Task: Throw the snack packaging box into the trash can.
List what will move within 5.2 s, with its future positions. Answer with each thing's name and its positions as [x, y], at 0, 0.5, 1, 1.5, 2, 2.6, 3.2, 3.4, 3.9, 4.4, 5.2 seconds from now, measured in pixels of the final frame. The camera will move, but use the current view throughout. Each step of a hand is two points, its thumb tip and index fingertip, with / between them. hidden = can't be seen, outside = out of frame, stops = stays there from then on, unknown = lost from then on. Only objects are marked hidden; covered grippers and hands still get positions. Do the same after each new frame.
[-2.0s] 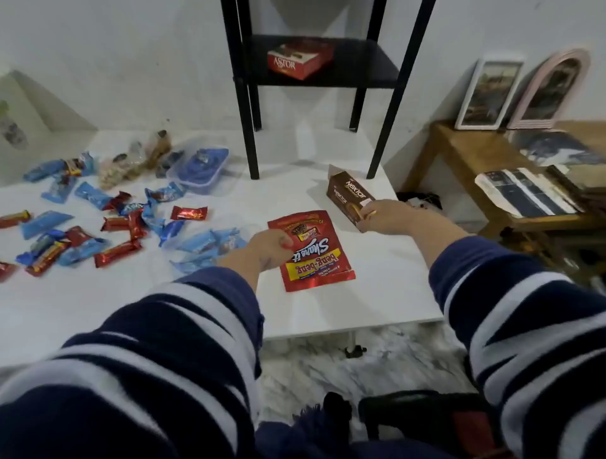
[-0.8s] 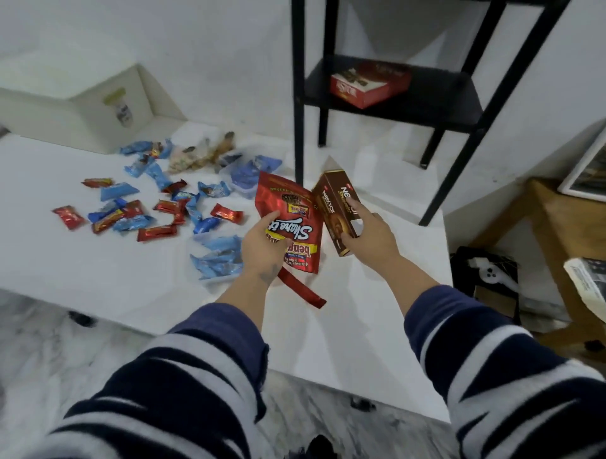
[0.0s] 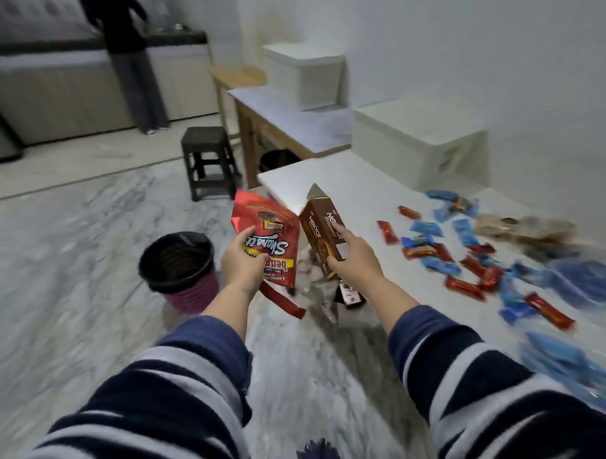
red Share It pouch with torn strip: [267, 240] [148, 245] [153, 242] [175, 247] hidden hidden hidden hidden hidden hidden hidden
brown Nextar snack box: [323, 232] [207, 222] [184, 231] [171, 247] hidden hidden hidden hidden hidden hidden hidden
left hand: [267, 254]/[255, 225] [155, 254]/[137, 241] [156, 246]/[145, 240] [164, 251]/[154, 251] [181, 181]/[184, 175] [299, 164]/[313, 154] [509, 236]/[524, 223] outside outside outside outside
right hand: [328, 256]/[333, 221] [215, 228]/[213, 211] [185, 232]/[189, 225] [180, 242]/[186, 240] [195, 174]/[202, 174] [322, 171]/[338, 170] [559, 275]/[583, 275] outside outside outside outside

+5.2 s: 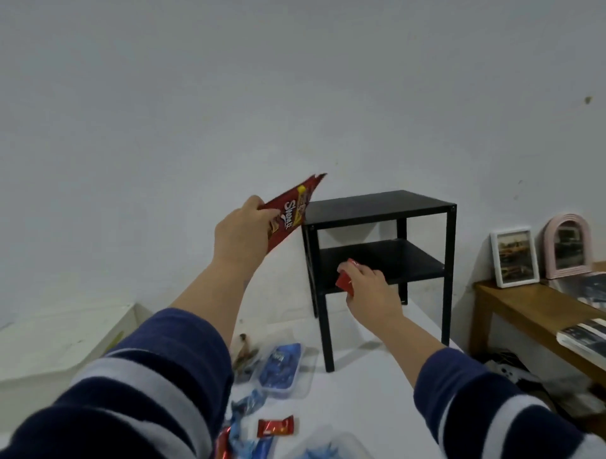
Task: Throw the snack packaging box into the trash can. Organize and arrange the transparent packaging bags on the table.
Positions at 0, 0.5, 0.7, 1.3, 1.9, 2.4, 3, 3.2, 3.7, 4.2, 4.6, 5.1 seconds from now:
red Astor snack box: [347, 277] [119, 388] outside hidden hidden hidden hidden hidden hidden hidden hidden hidden
red Share It pouch: [287, 212] [38, 381] outside hidden hidden hidden hidden hidden hidden hidden hidden hidden
left hand: [269, 222]/[277, 205] outside outside unknown
right hand: [347, 294]/[339, 263] [118, 387]/[122, 352] outside outside unknown

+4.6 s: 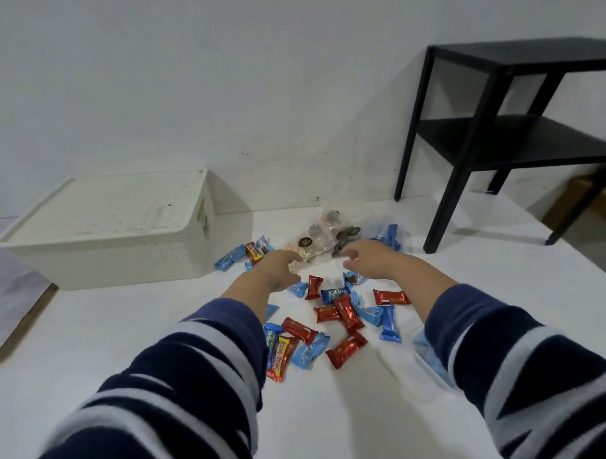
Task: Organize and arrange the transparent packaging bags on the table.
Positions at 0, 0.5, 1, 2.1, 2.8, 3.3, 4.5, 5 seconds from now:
left hand: [298, 275]/[300, 258] [313, 261]/[304, 229] [305, 270]/[299, 240] [303, 275]/[298, 240] [309, 277]/[301, 241] [301, 276]/[304, 242] [303, 273]/[303, 244] [309, 261]/[303, 245]
right hand: [346, 262]/[343, 253] [336, 235]/[330, 233] [325, 230]/[322, 233] [330, 233]/[328, 237] [323, 225]/[323, 235] [316, 227]/[314, 231] [307, 222]/[304, 227] [326, 230]/[329, 234]

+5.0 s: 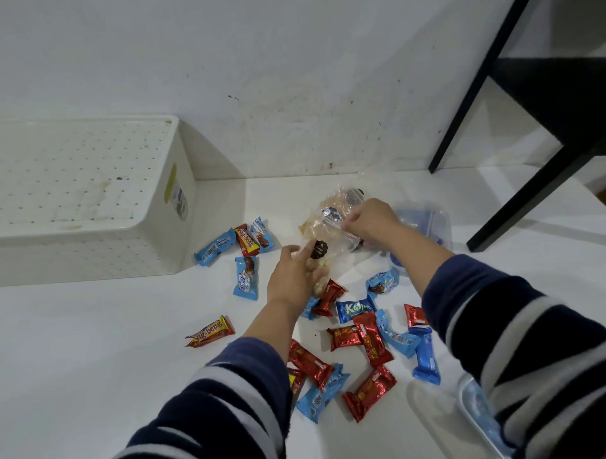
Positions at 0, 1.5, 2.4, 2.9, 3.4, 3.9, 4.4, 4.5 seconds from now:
clear bag of pastel candies: [323, 249] [260, 183] [246, 169] stops
clear bag of yellow round snacks: [322, 219] [322, 219] [322, 219] [334, 224] [329, 244] stops
left hand: [322, 265]/[314, 240] [256, 193]/[245, 166] [321, 220]/[303, 187] [328, 254]/[317, 213] [324, 272]/[308, 229] stops
right hand: [348, 224]/[351, 228] [272, 181]/[265, 159] [314, 177]/[304, 172] [370, 206]/[368, 209] [357, 218]/[364, 221] [360, 218]/[357, 221] [351, 211]/[349, 215] [352, 211]/[349, 217]

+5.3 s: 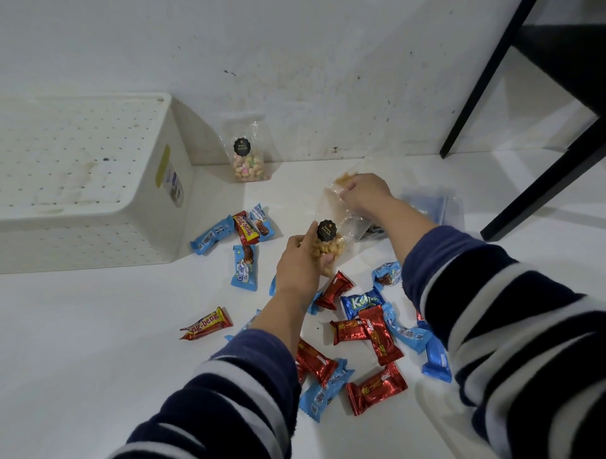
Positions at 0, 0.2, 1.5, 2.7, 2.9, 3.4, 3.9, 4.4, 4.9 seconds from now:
clear bag of yellow round snacks: [330, 231] [330, 230] [332, 232] [336, 245] [337, 245] [331, 239] [294, 174] [279, 161] [277, 162]
left hand: [325, 249]/[311, 217] [325, 249]/[310, 217] [326, 251]/[312, 219] [333, 205]/[342, 214] [334, 204]/[343, 213] [321, 258]/[320, 221] [293, 187]/[281, 154] [268, 180]/[263, 149] [353, 220]/[344, 169]
right hand: [351, 189]/[350, 193] [342, 187]/[347, 193] [370, 204]/[365, 199] [350, 208]/[352, 218] [358, 200]/[357, 211] [356, 217]/[356, 198] [308, 167]/[308, 138] [302, 159]/[291, 140] [410, 169]/[407, 168]

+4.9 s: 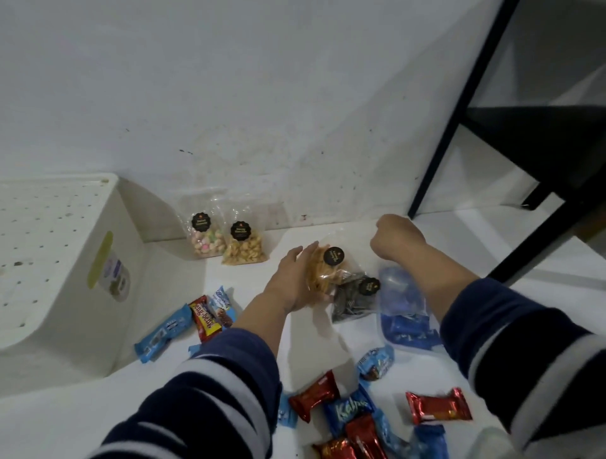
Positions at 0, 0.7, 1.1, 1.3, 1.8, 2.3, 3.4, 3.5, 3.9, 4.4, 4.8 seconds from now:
clear bag of orange stick snacks: [330, 266] [306, 314] [303, 337] [303, 335] [297, 334] [294, 336] [296, 340] [296, 341] [297, 344] [303, 345] [313, 365]
left hand: [330, 299]/[315, 242] [299, 350]/[278, 294] [295, 366]/[274, 308] [297, 368]/[275, 309] [298, 369]/[269, 310] [286, 344]/[269, 311] [288, 347]/[269, 312] [287, 346]/[268, 311] [287, 351]/[266, 316] [290, 351]/[267, 320] [302, 288]/[309, 302]
right hand: [384, 243]/[381, 240] [349, 272]/[349, 271] [363, 308]/[356, 307] [361, 299]/[357, 287] [351, 288]/[349, 286] [331, 277]/[338, 282] [308, 265]/[302, 275] [306, 265]/[298, 273] [304, 264]/[296, 272] [334, 295]/[334, 295] [323, 290]/[327, 297]

